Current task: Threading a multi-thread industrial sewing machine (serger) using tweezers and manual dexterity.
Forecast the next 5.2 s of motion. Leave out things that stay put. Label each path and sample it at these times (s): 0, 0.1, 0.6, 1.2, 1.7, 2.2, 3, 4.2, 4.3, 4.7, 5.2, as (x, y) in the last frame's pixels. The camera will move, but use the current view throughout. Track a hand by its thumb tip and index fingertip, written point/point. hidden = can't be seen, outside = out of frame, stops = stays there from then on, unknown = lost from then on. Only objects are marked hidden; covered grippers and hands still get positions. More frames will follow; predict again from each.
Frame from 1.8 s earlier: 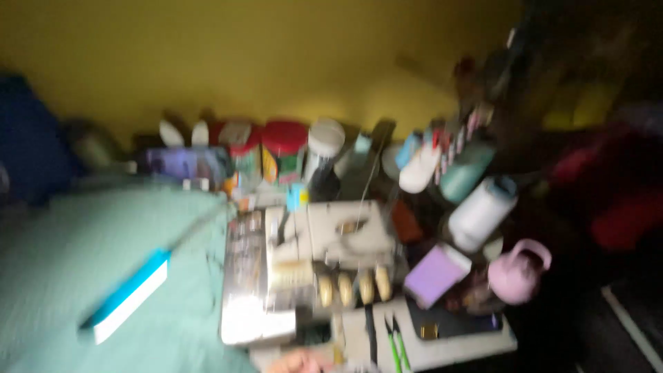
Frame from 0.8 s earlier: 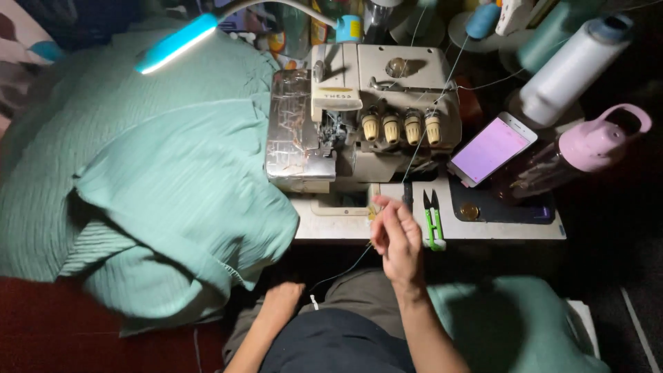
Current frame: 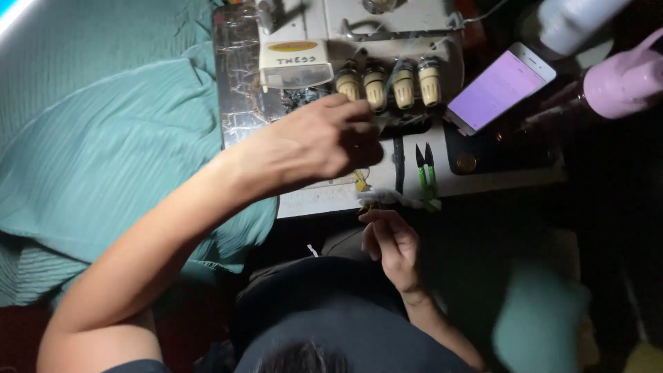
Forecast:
green thread snips: (426, 174) (426, 174) (429, 169) (384, 202) (382, 194) (418, 171) (412, 179) stops
long metal tweezers: hidden hidden hidden hidden hidden hidden (486, 111) (531, 120) (534, 118) (542, 121) (533, 122)
pale green sewing thread: (375, 109) (364, 101) (353, 115) (371, 89) (364, 90) (351, 69) (363, 55) outside outside outside outside
left hand: (336, 145)/(334, 147) (347, 160)/(362, 157) (334, 163)/(349, 157) (333, 154)/(337, 154) (308, 138)/(312, 151) (391, 148)/(406, 127) (328, 88)/(345, 85) (402, 17)/(422, 26) (407, 25)/(429, 18) (416, 29)/(423, 40) (397, 27)/(406, 46)
right hand: (379, 222)/(361, 220) (379, 221)/(362, 222) (422, 178)/(434, 167) (365, 208)/(389, 184) (371, 188)/(380, 180) (399, 161)/(427, 148) (503, 104)/(498, 101) (479, 109)/(512, 99) (480, 104)/(500, 97) (465, 96)/(491, 90) (457, 99)/(479, 93)

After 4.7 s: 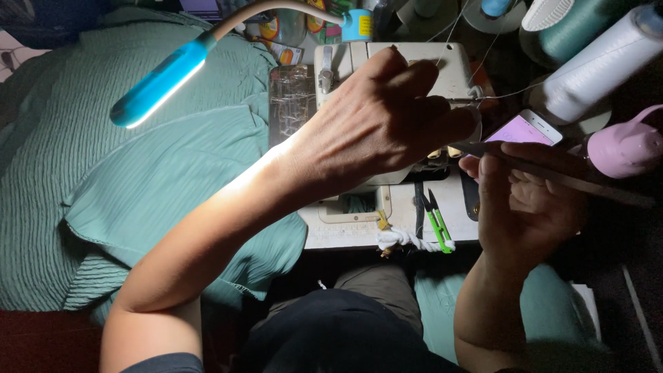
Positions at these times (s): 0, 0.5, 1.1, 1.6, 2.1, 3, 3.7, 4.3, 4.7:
long metal tweezers: (554, 177) (547, 178) (557, 134) (513, 123) (512, 128) (506, 125) (506, 123) (513, 126) (506, 127)
pale green sewing thread: (441, 57) (437, 64) (447, 87) (414, 101) (413, 100) (407, 104) (410, 100) (410, 101) (406, 105)
left hand: (458, 106)/(462, 113) (443, 103)/(449, 116) (419, 192)/(438, 168) (372, 249)/(391, 254) (392, 240)/(399, 231) (422, 109)/(422, 122) (421, 104)/(426, 116) (417, 124)/(428, 130) (405, 137)/(412, 137)
right hand: (489, 154)/(511, 150) (483, 155)/(502, 153) (526, 124)/(542, 125) (488, 115)/(501, 114) (484, 119)/(499, 118) (473, 117)/(489, 114) (474, 112)/(488, 110) (479, 116)/(496, 113) (480, 116)/(494, 117)

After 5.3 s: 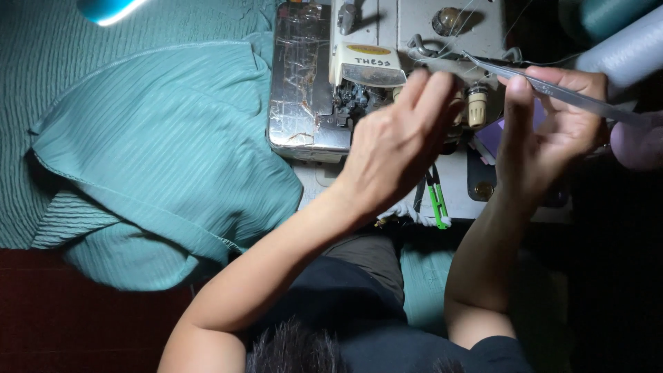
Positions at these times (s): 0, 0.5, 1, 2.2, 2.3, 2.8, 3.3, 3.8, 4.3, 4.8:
long metal tweezers: (551, 89) (566, 87) (563, 88) (547, 153) (561, 146) (563, 102) (547, 106) (547, 103) (529, 160) (512, 180)
pale green sewing thread: (445, 54) (448, 47) (444, 46) (428, 58) (434, 50) (446, 47) (439, 54) (439, 56) (435, 120) (427, 124)
left hand: (434, 97)/(443, 92) (465, 92)/(460, 64) (457, 58)/(466, 85) (404, 165)/(401, 172) (418, 165)/(416, 165) (414, 120)/(417, 103) (400, 132)/(401, 131) (398, 134)/(397, 131) (400, 136)/(424, 113) (410, 158)/(412, 159)
right hand: (517, 83)/(535, 76) (529, 74)/(550, 70) (525, 74)/(544, 69) (513, 141)/(528, 137) (529, 132)/(547, 128) (525, 88)/(544, 82) (514, 91)/(532, 87) (512, 87)/(527, 84) (494, 153)/(504, 149) (494, 181)/(501, 171)

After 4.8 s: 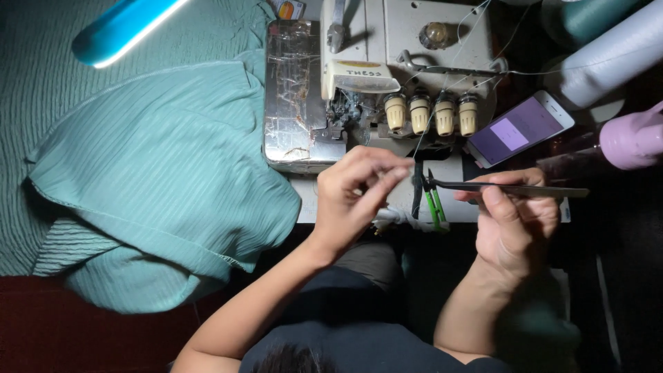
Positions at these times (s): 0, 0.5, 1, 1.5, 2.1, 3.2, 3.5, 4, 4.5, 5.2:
long metal tweezers: (508, 190) (450, 191) (448, 189) (446, 192) (563, 149) (551, 113) (596, 126) (623, 139) (614, 156) (576, 139)
pale green sewing thread: (421, 140) (403, 141) (408, 142) (408, 140) (487, 97) (485, 82) (494, 80) (491, 83) (512, 102) (495, 105)
left hand: (406, 174)/(408, 174) (377, 153)/(391, 145) (381, 155)/(394, 147) (380, 154)/(394, 145) (363, 197)/(369, 179) (447, 31)/outside (426, 19)/outside outside outside outside
right hand: (490, 191)/(496, 181) (438, 187)/(443, 179) (437, 185)/(443, 177) (434, 189)/(440, 181) (537, 137)/(545, 138) (511, 104)/(522, 103) (578, 114)/(599, 94) (601, 132)/(595, 136) (602, 153)/(614, 149) (558, 135)/(570, 123)

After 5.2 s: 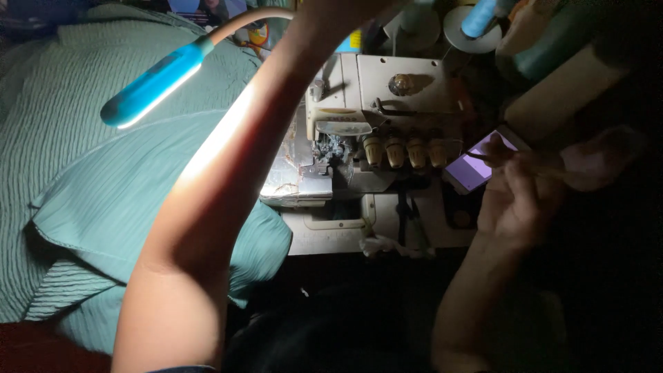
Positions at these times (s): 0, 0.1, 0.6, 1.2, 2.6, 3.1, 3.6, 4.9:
long metal tweezers: (523, 166) (503, 152) (477, 125) (473, 126) hidden hidden hidden (468, 116)
pale green sewing thread: (451, 140) (437, 134) (398, 117) (399, 117) hidden hidden hidden (411, 117)
left hand: (396, 28)/outside (376, 36)/outside (292, 277)/(305, 267) (266, 249)/(278, 243) unknown
right hand: (508, 163)/(516, 152) (477, 141)/(481, 145) (460, 124)/(466, 122) (454, 125)/(461, 123) unknown

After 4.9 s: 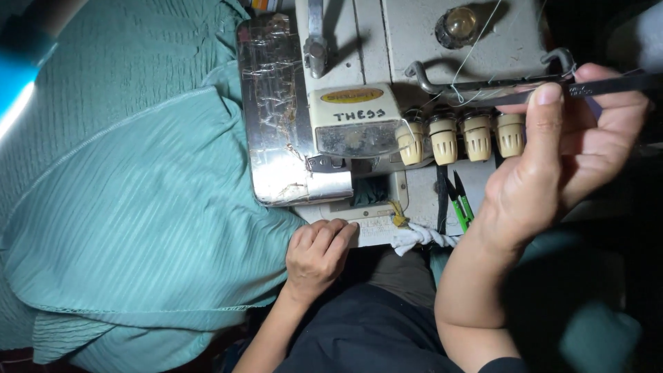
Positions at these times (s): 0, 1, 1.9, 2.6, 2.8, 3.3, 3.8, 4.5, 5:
long metal tweezers: (565, 92) (572, 87) (571, 96) (581, 114) (582, 119) (583, 118) (607, 133) (498, 205) (537, 275)
left hand: (346, 231)/(353, 224) (347, 231)/(354, 225) (346, 234)/(353, 226) (346, 237)/(353, 230) (346, 237)/(353, 229) (346, 238)/(353, 230) (345, 238)/(352, 230) (348, 248)/(363, 239) (378, 205)/(372, 191)
right hand: (554, 91)/(583, 82) (563, 86)/(589, 79) (552, 95)/(582, 82) (541, 110)/(573, 107) (540, 114)/(572, 111) (540, 112)/(572, 110) (558, 125)/(588, 126) (471, 182)/(482, 181) (492, 229)/(518, 235)

